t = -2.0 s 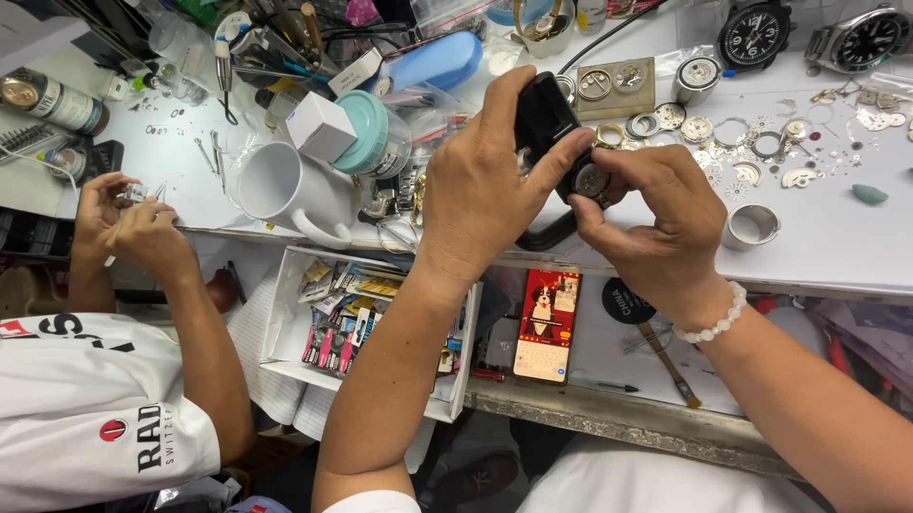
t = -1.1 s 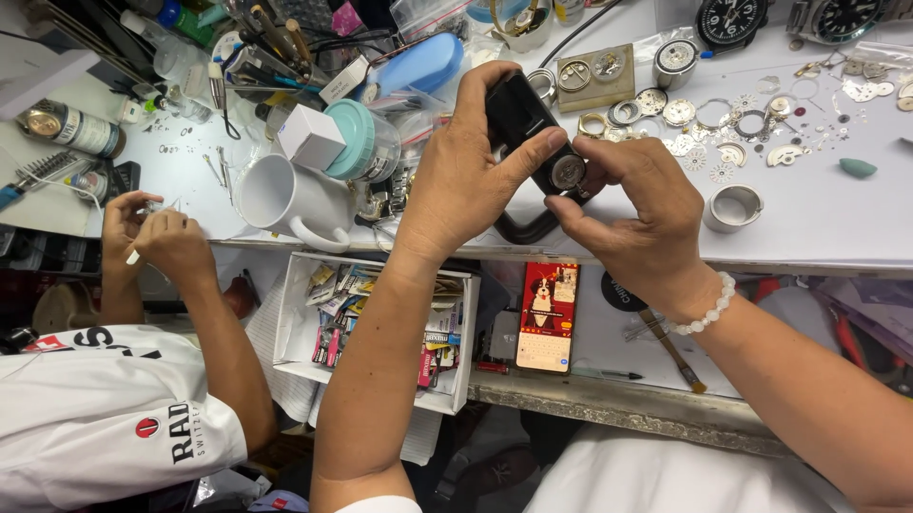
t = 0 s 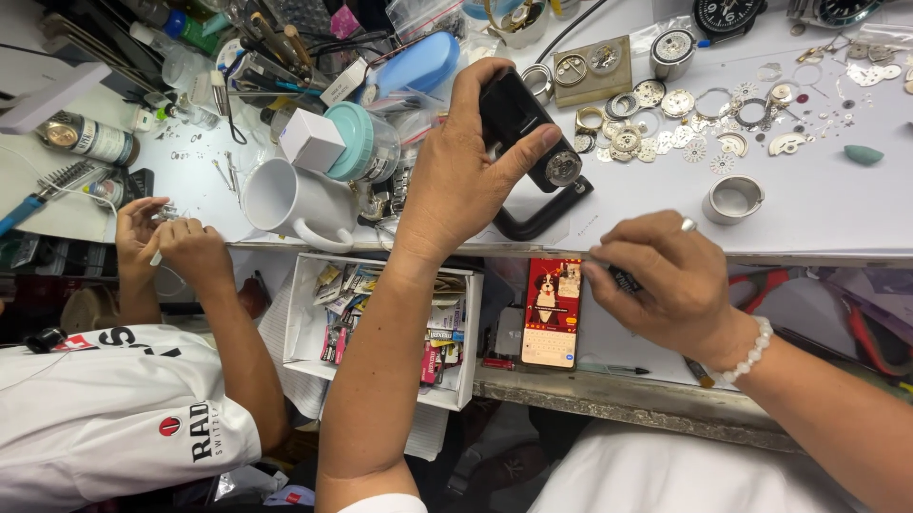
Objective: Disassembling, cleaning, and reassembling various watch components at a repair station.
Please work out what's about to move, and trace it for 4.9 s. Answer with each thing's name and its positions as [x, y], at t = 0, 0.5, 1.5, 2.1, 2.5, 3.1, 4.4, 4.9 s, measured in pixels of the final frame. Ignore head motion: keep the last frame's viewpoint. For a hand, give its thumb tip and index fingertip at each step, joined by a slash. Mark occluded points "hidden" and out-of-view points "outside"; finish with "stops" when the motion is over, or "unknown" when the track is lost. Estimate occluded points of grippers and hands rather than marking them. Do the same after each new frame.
black timegrapher watch holder: [521, 121] [529, 129] [533, 132] [530, 127] [530, 126] [530, 126] [537, 125] [539, 125]
right hand: [586, 262]/[598, 252] [586, 290]/[599, 279] [595, 290]/[603, 276] [587, 288]/[599, 282] [587, 289]/[600, 281] [587, 287]/[599, 280] [610, 282]/[620, 284] [612, 283]/[618, 282]

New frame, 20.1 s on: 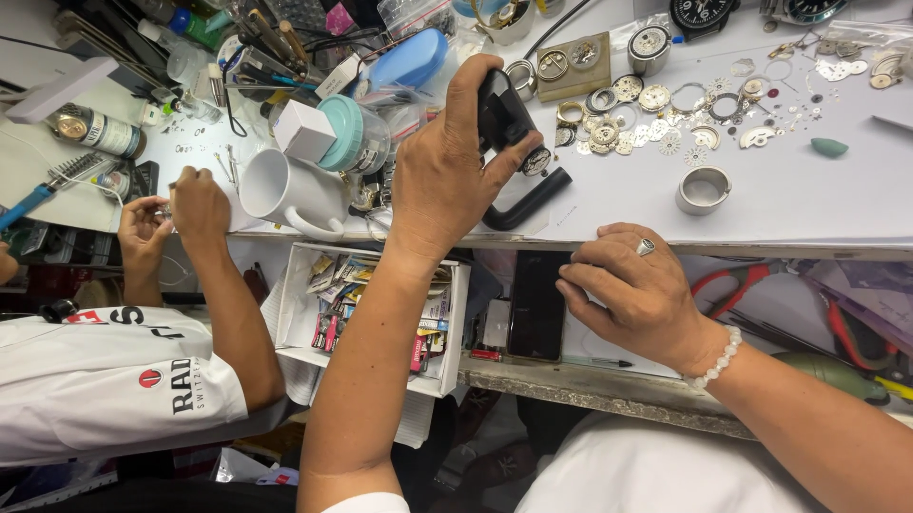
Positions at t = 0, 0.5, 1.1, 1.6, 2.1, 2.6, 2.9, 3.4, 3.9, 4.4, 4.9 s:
left hand: [538, 137]/[491, 69] [537, 136]/[490, 69] [531, 126]/[491, 69] [527, 121]/[494, 73] stops

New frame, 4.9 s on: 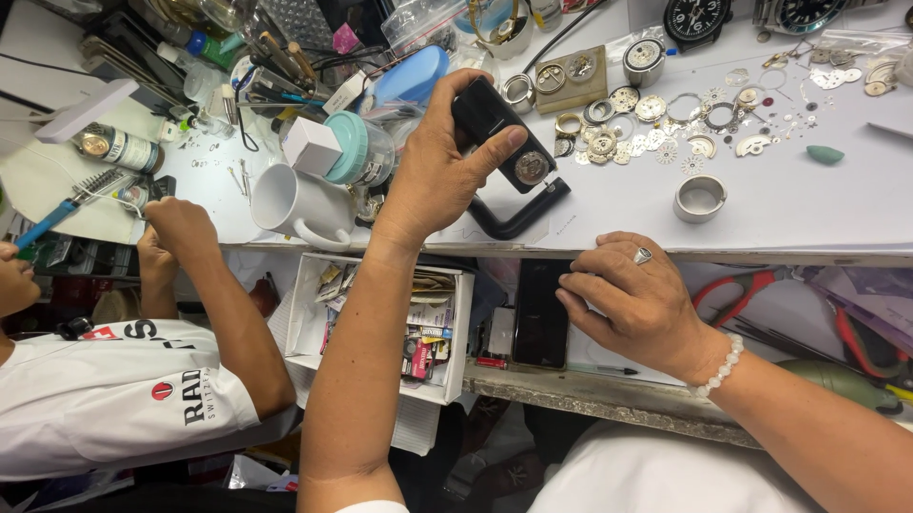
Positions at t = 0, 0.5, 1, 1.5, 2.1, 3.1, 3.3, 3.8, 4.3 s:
left hand: [520, 131]/[490, 88] [520, 133]/[491, 88] [521, 134]/[490, 87] [524, 132]/[493, 87] [535, 144]/[488, 75] stops

